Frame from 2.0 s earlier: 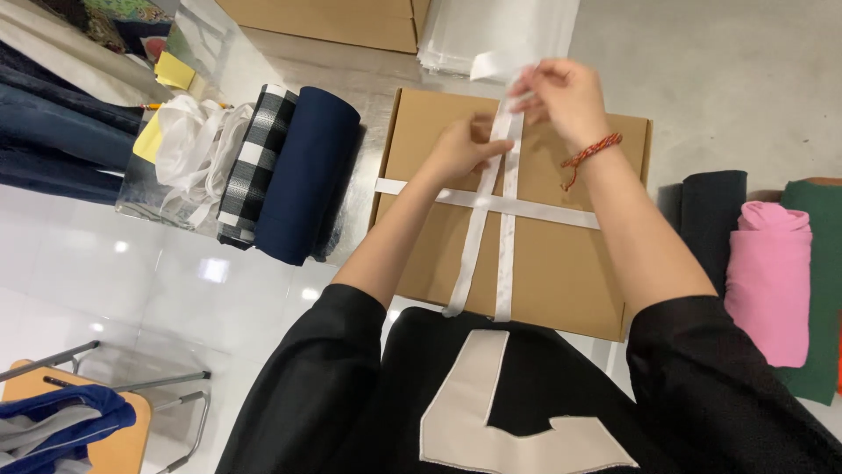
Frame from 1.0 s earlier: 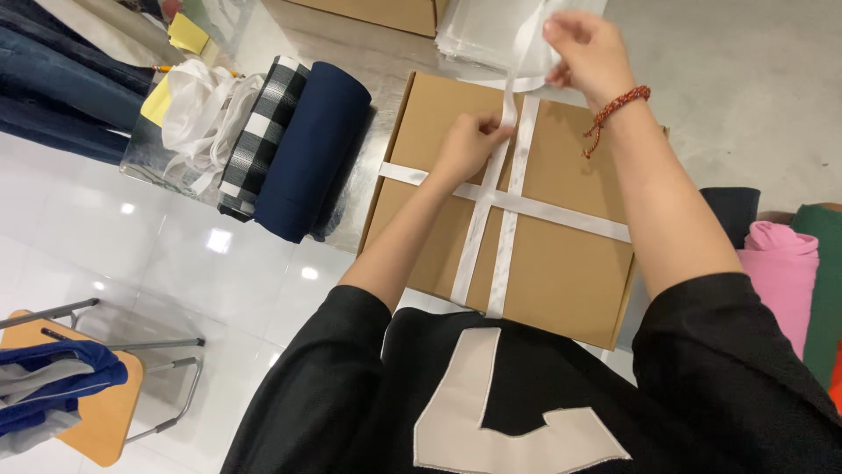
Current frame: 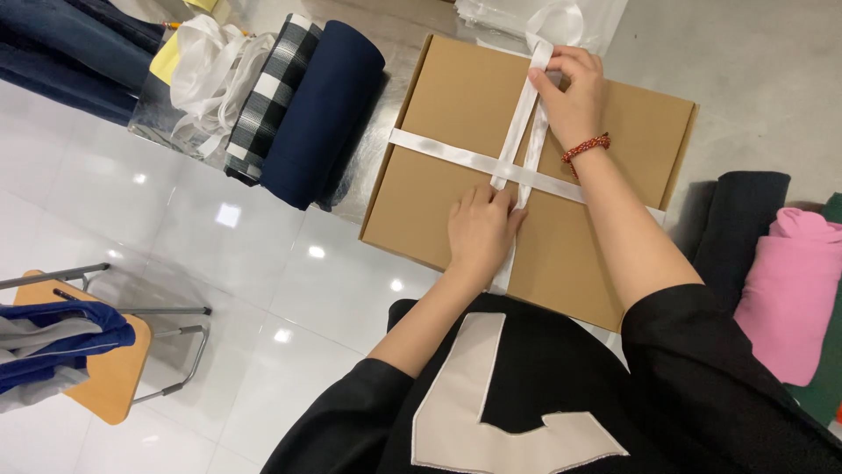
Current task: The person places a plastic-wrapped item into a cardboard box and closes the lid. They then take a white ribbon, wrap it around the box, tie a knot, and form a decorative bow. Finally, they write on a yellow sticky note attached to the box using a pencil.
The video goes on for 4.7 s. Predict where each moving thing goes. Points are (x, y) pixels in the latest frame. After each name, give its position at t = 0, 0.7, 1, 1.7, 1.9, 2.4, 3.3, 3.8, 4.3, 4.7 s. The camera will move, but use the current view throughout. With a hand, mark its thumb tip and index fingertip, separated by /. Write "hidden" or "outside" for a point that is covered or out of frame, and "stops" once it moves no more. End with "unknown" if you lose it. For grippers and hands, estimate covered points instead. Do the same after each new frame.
white ribbon: (507, 172) (512, 171) (514, 174) (515, 170) (511, 174) (508, 181) (485, 180) (467, 196) (471, 187) (474, 206)
left hand: (519, 211)/(505, 210) (525, 192)/(511, 210) (523, 198)/(505, 216) (507, 182)/(492, 201) (484, 174)/(472, 179) (471, 181)/(505, 183) (458, 176)/(481, 172) (416, 198)/(417, 204) (483, 119)/(488, 137) (487, 181)/(491, 185)
right hand: (534, 73)/(535, 74) (535, 67)/(541, 74) (541, 63)/(545, 71) (618, 67)/(609, 90) (647, 102)/(635, 124) (662, 248)/(662, 244) (520, 236)/(534, 228) (523, 280)/(521, 285) (581, 189)/(560, 203) (524, 189)/(513, 199)

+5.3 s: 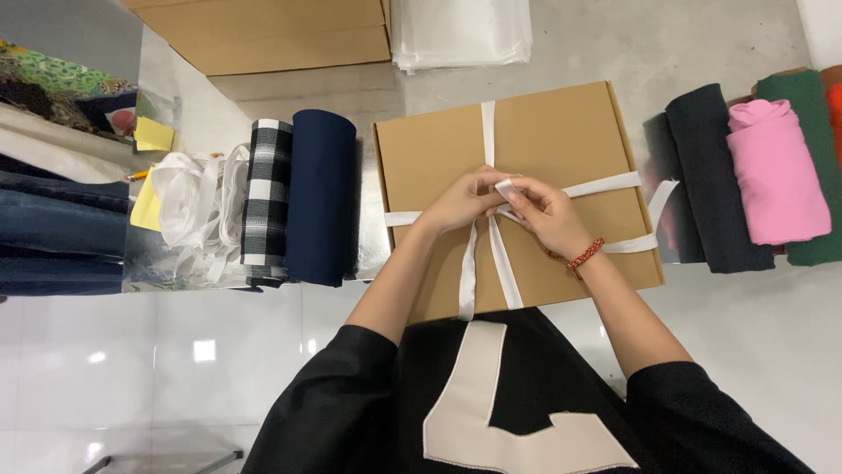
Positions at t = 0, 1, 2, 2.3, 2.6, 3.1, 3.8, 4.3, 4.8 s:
white ribbon: (499, 204) (505, 208) (511, 207) (511, 206) (511, 204) (511, 203) (493, 187) stops
left hand: (507, 194)/(521, 176) (514, 207)/(503, 189) (501, 196)/(519, 194) (499, 192)/(513, 195) (501, 192)/(504, 200) (501, 190)/(504, 200) (441, 179)/(430, 175) (401, 187)/(394, 185) (412, 231)/(408, 225)
right hand: (511, 196)/(501, 183) (526, 201)/(538, 180) (534, 200)/(528, 180) (530, 198)/(522, 185) (525, 194)/(518, 180) (527, 193)/(523, 180) (562, 173)/(563, 173) (577, 170)/(577, 170) (571, 170)/(573, 169)

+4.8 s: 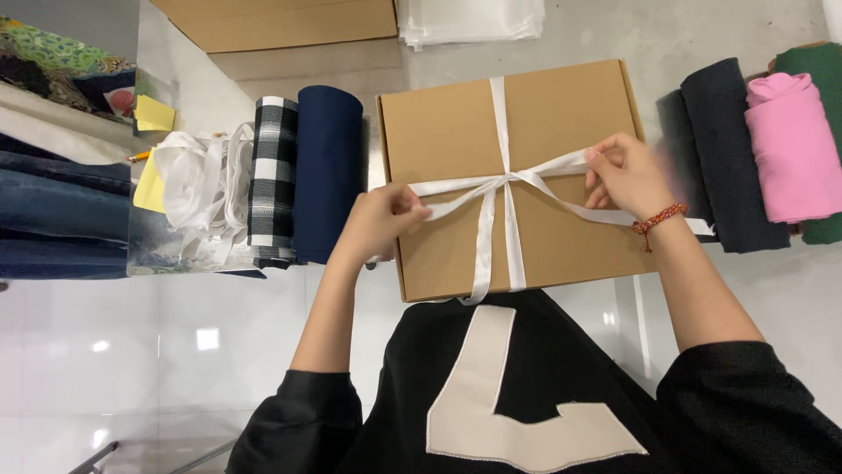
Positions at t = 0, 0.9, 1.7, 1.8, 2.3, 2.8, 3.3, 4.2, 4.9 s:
left hand: (426, 218)/(421, 212) (589, 164)/(586, 163) (510, 149)/(518, 127) (512, 143)/(514, 111) (417, 234)/(425, 215) (501, 201)/(503, 190) (439, 164)/(450, 149) (456, 182)/(449, 175) (428, 181)/(411, 171)
right hand: (588, 156)/(589, 154) (444, 221)/(448, 222) (497, 214)/(502, 197) (505, 210)/(506, 201) (518, 207)/(534, 180) (550, 216)/(562, 185) (645, 261)/(630, 263) (565, 130)/(570, 129) (587, 134)/(592, 131)

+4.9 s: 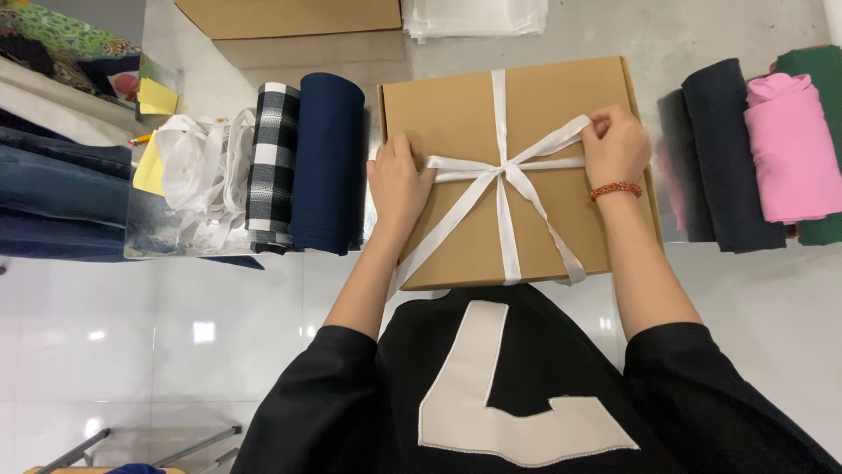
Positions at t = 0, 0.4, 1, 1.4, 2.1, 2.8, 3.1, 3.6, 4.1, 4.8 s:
white ribbon: (504, 167) (501, 163) (494, 165) (498, 162) (521, 147) (524, 153) (521, 157) (513, 161) (507, 163) (504, 160)
left hand: (428, 167)/(411, 155) (423, 163)/(404, 159) (417, 173)/(406, 163) (472, 190)/(460, 190) (539, 161)/(537, 149) (533, 125)/(529, 135) (529, 128)/(522, 128) (484, 190)/(471, 165) (445, 108)/(452, 90) (464, 186)/(467, 175)
right hand: (588, 125)/(594, 122) (610, 138)/(615, 137) (611, 142)/(623, 127) (518, 204)/(521, 211) (631, 64)/(618, 64) (671, 200)/(660, 217) (623, 264)/(619, 283) (561, 171)/(553, 157) (509, 178)/(506, 166) (504, 168)/(489, 125)

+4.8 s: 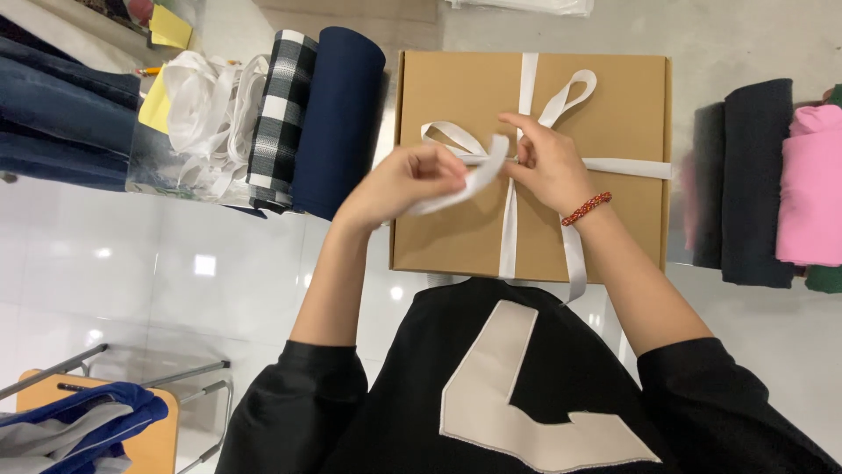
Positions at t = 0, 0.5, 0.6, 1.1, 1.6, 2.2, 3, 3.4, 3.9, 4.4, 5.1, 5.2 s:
left hand: (460, 186)/(465, 173) (450, 138)/(427, 114) (437, 134)/(429, 130) (463, 125)/(463, 121) (436, 142)/(433, 137) (411, 184)/(411, 175) (515, 180)/(518, 163) (484, 195)/(493, 178) (436, 193)/(429, 176) (364, 218)/(366, 209) (176, 212)/(167, 203) (165, 194)/(153, 185)
right hand: (508, 167)/(501, 120) (528, 185)/(521, 174) (517, 211)/(509, 206) (542, 132)/(537, 130) (551, 177)/(543, 173) (547, 192)/(538, 192) (562, 191)/(585, 133) (587, 182)/(594, 136) (566, 157)/(562, 135) (431, 209)/(410, 213) (194, 120)/(184, 112) (178, 73)/(173, 68)

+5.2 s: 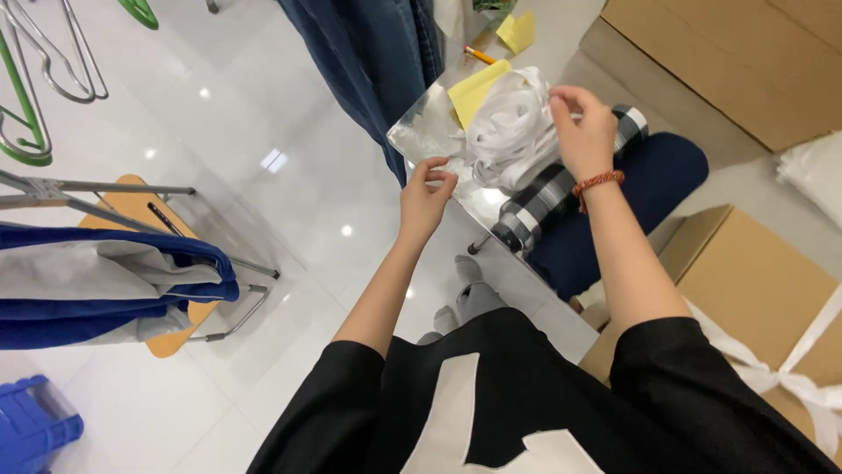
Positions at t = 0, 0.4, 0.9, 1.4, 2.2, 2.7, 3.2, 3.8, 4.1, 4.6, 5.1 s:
white ribbon: (771, 379) (771, 379) (771, 379) (771, 379) (808, 389) (778, 377) (779, 369) stops
yellow sticky note: (475, 91) (475, 90) (474, 84) (554, 75) outside outside outside outside outside outside outside
yellow pencil: (482, 57) (482, 57) (515, 42) (579, 96) outside outside outside outside outside outside outside
left hand: (454, 178)/(445, 161) (452, 106)/(442, 90) (456, 93)/(448, 93) (543, 122)/(547, 106) outside outside outside outside outside outside outside
right hand: (555, 99)/(552, 91) (521, 76)/(521, 74) (530, 66)/(532, 59) (560, 105)/(547, 116) outside outside outside outside outside outside outside

